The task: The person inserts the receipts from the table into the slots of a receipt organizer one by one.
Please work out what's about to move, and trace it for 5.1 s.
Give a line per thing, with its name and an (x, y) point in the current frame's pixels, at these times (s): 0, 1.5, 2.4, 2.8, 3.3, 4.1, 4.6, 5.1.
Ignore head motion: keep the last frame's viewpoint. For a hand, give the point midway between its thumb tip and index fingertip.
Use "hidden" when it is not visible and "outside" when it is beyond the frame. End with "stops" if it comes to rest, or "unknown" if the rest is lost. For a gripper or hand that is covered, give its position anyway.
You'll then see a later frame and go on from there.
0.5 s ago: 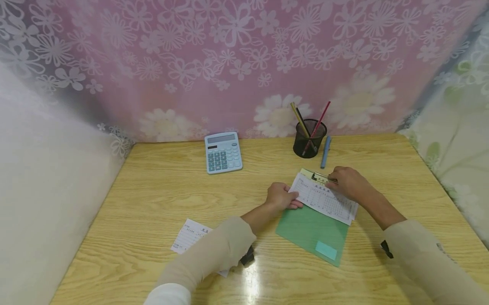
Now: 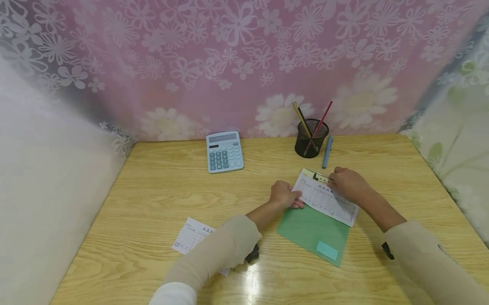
white paper receipt: (196, 238) (196, 238) (196, 238) (196, 238) (196, 238) (209, 246) stops
left hand: (305, 195) (308, 191) (299, 182) (262, 175) (205, 195) (194, 234) (195, 239) (192, 240)

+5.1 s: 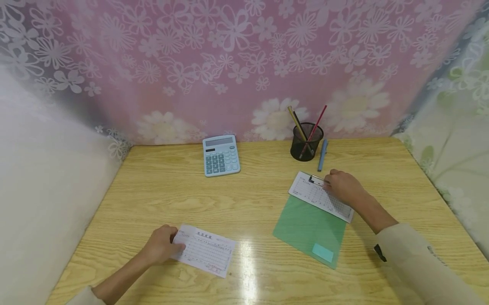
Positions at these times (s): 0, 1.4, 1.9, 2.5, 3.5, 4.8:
white paper receipt: (204, 251) (244, 201) (293, 200) (316, 206) (320, 198) (322, 194)
left hand: (188, 244) (224, 196) (273, 195) (297, 201) (302, 198) (304, 196)

